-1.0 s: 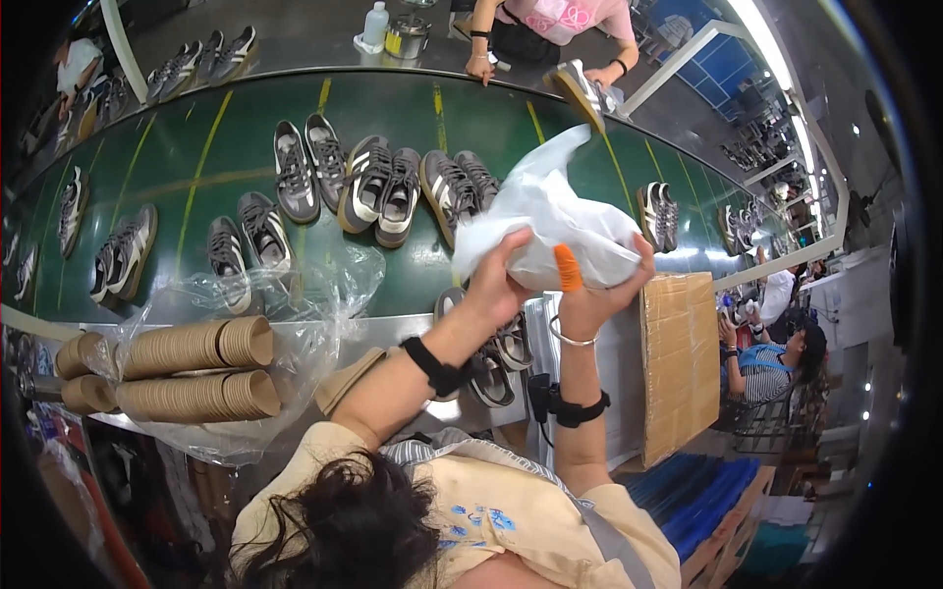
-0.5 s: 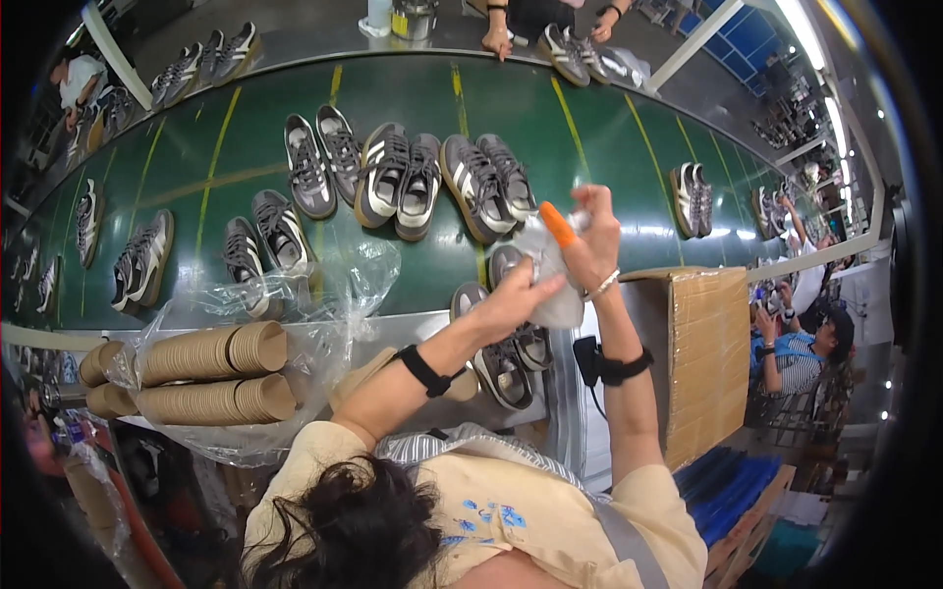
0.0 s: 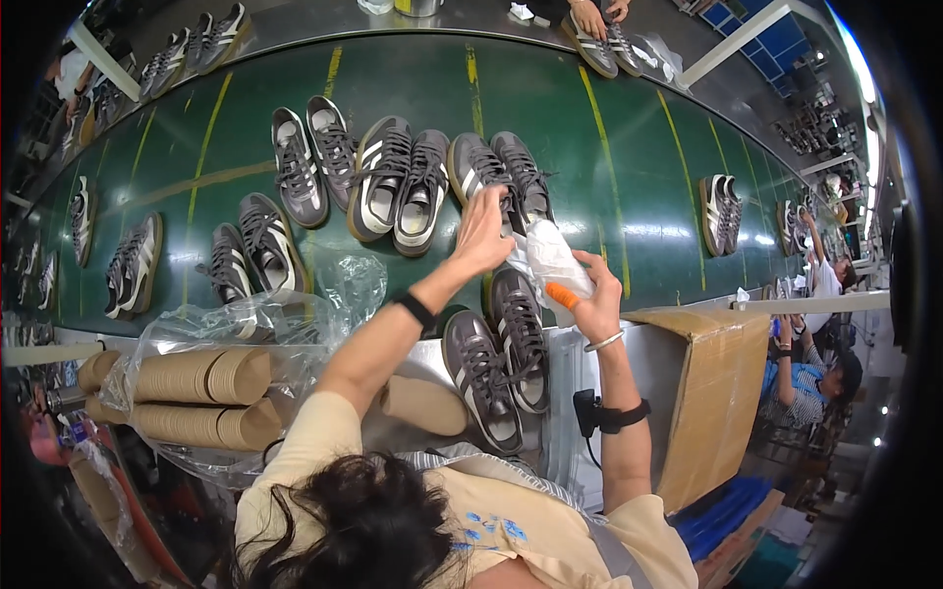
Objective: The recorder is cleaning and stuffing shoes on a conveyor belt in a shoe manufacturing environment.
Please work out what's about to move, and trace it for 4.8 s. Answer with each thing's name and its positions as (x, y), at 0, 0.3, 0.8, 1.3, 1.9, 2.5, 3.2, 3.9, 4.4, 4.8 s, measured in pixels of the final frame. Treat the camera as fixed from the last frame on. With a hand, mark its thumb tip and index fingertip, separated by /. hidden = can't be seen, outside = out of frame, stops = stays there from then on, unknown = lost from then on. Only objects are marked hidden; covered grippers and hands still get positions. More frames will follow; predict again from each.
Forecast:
white tissue paper: (550, 265) (525, 238) (509, 236) (509, 234) (510, 235) hidden hidden hidden hidden hidden
grey sneaker with white stripes: (474, 172) (474, 172) (484, 182) (482, 185) (488, 191) (494, 193) (506, 202) (487, 181) stops
pair of grey striped sneakers: (253, 261) (253, 261) (253, 261) (253, 261) (253, 261) (253, 261) (264, 258) (248, 242) (91, 232) (105, 283)
pair of grey striped sneakers: (315, 159) (315, 159) (315, 159) (315, 159) (315, 159) (315, 159) (315, 159) (335, 154) (375, 146) (353, 162)
left hand: (507, 235)/(505, 187) (510, 203)/(519, 180) (509, 208)/(505, 192) (507, 210)/(502, 198) (506, 210)/(505, 202) (497, 225)/(501, 202) (277, 299)/(258, 287) (235, 236)/(231, 254) (89, 260)/(86, 267) (95, 264)/(86, 254)
right hand: (553, 283)/(576, 251) (535, 238)/(552, 212) (527, 246)/(538, 223) (507, 245)/(530, 232) (504, 245)/(523, 227) (558, 212)/(563, 202) (528, 228)/(551, 198) (354, 143)/(370, 126) (358, 125)/(398, 114) (357, 140)/(369, 133)

